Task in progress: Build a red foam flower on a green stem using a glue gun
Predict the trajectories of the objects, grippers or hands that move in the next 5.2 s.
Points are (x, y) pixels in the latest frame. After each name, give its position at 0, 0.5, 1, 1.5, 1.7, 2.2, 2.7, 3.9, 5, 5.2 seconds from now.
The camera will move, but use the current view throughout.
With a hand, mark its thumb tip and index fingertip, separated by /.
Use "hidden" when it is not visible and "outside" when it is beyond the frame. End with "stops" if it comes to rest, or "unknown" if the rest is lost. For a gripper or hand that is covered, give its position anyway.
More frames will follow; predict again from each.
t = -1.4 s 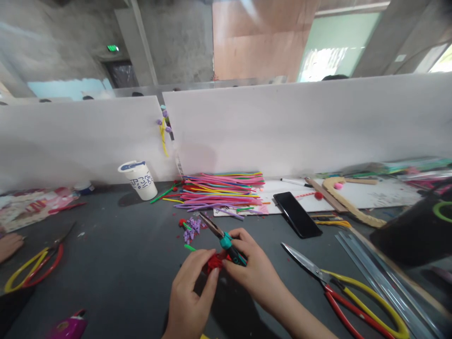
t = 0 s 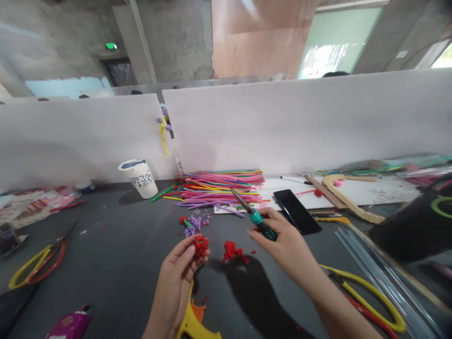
red foam flower on green stem: (201, 246) (213, 254) (214, 255) (200, 249) (202, 249) (207, 254) (196, 244) (224, 275) (228, 279) (227, 277)
teal-handled pliers: (256, 218) (230, 242) (228, 243) (266, 215) (281, 219) (272, 235) (252, 303) (255, 308) stops
left hand: (197, 245)/(198, 238) (213, 258)/(212, 250) (209, 264)/(212, 250) (199, 248)/(199, 238) (199, 250)/(201, 239) (205, 253)/(205, 243) (193, 243)/(193, 236) (217, 267)/(224, 259) (230, 282)/(233, 269) (229, 280)/(232, 268)
right hand: (251, 229)/(249, 233) (228, 254)/(226, 259) (224, 258)/(221, 259) (258, 227)/(255, 232) (271, 229)/(269, 233) (267, 246)/(269, 255) (258, 321)/(258, 317) (245, 260)/(237, 260) (240, 274)/(237, 283) (238, 271)/(235, 281)

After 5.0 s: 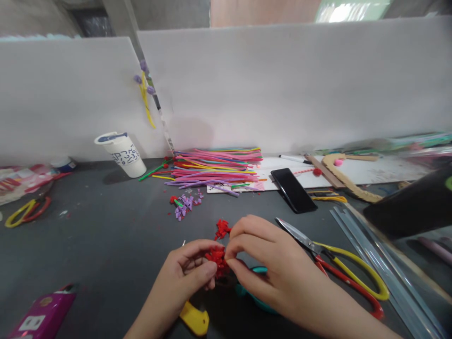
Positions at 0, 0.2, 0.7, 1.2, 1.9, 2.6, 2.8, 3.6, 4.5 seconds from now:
red foam flower on green stem: (217, 261) (216, 259) (216, 257) (216, 260) (217, 259) (216, 251) (214, 251) (210, 260) (170, 230)
yellow glue gun: (192, 315) (192, 315) (192, 315) (192, 315) (192, 315) (192, 315) (192, 315) (192, 315) (171, 291)
left hand: (219, 263)/(223, 249) (219, 261)/(222, 248) (216, 252)/(221, 247) (220, 256)/(223, 249) (218, 257)/(222, 248) (219, 268)/(214, 245) (219, 264)/(215, 245) (211, 277)/(212, 250) (169, 238)/(167, 220)
right hand: (230, 256)/(227, 265) (229, 253)/(225, 264) (230, 250)/(222, 255) (225, 253)/(224, 264) (232, 253)/(225, 260) (229, 252)/(223, 261) (228, 253)/(223, 262) (222, 234)/(222, 246) (191, 304)/(181, 287)

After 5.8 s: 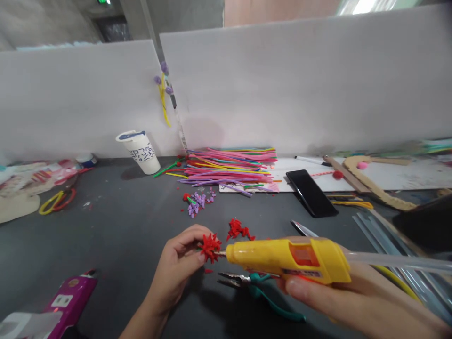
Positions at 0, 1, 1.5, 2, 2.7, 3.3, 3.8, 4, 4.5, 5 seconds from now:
red foam flower on green stem: (210, 247) (216, 253) (216, 253) (217, 252) (186, 221) (210, 250) (222, 261) (224, 265) (227, 260) (225, 257)
yellow glue gun: (293, 259) (286, 255) (286, 255) (285, 256) (257, 245) (221, 286) stops
left hand: (210, 253)/(215, 247) (217, 257)/(221, 246) (216, 257)/(220, 246) (217, 254)/(220, 245) (184, 224)/(187, 221) (207, 256)/(216, 247) (222, 270)/(228, 255) (224, 274)/(230, 259) (227, 267)/(232, 259) (229, 265)/(231, 259)
right hand: (279, 283)/(254, 264) (275, 273)/(253, 270) (274, 270)/(268, 285) (274, 275)/(276, 288) (257, 269)/(252, 262) (234, 243)/(227, 245) (240, 258)/(236, 261) (239, 257)/(236, 262) (244, 257)/(248, 274) (239, 256)/(238, 268)

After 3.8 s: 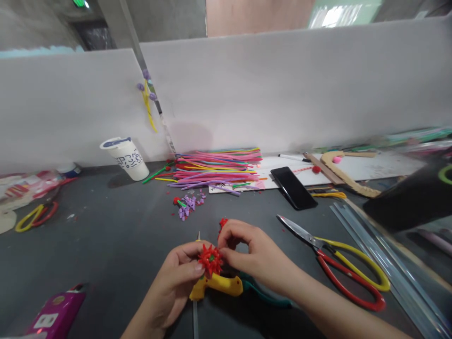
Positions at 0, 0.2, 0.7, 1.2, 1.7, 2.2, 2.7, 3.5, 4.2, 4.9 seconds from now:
left hand: (210, 267)/(216, 252) (211, 270)/(218, 256) (215, 263)/(219, 255) (217, 262)/(219, 256) (213, 259)/(217, 252) (212, 258)/(214, 250) (214, 260)/(216, 253) (211, 258)/(214, 251) (214, 261)/(218, 252) (213, 262)/(221, 251)
right hand: (228, 254)/(223, 257) (227, 253)/(223, 258) (229, 252)/(231, 266) (225, 252)/(224, 263) (226, 251)/(223, 260) (229, 249)/(224, 254) (228, 253)/(223, 265) (224, 252)/(219, 263) (229, 254)/(221, 252) (225, 260)/(216, 254)

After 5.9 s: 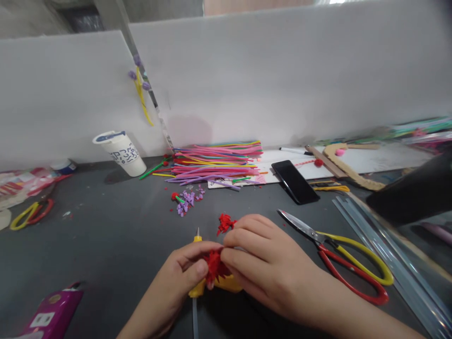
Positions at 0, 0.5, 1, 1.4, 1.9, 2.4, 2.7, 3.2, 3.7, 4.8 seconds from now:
red foam flower on green stem: (215, 266) (214, 265) (210, 266) (212, 268) (210, 268) (213, 276) (212, 274) stops
left hand: (213, 260)/(223, 242) (219, 277)/(224, 250) (216, 275)/(226, 254) (216, 279)/(229, 257) (218, 280)/(230, 262) (222, 288)/(229, 263) (221, 287)/(232, 266) (219, 287)/(225, 265) (219, 286)/(225, 263) (218, 286)/(228, 265)
right hand: (226, 261)/(225, 269) (225, 266)/(226, 274) (221, 270)/(222, 279) (222, 271)/(224, 282) (218, 272)/(225, 288) (229, 277)/(224, 291) (225, 280)/(230, 294) (225, 270)/(223, 286) (227, 274)/(222, 282) (222, 271)/(224, 289)

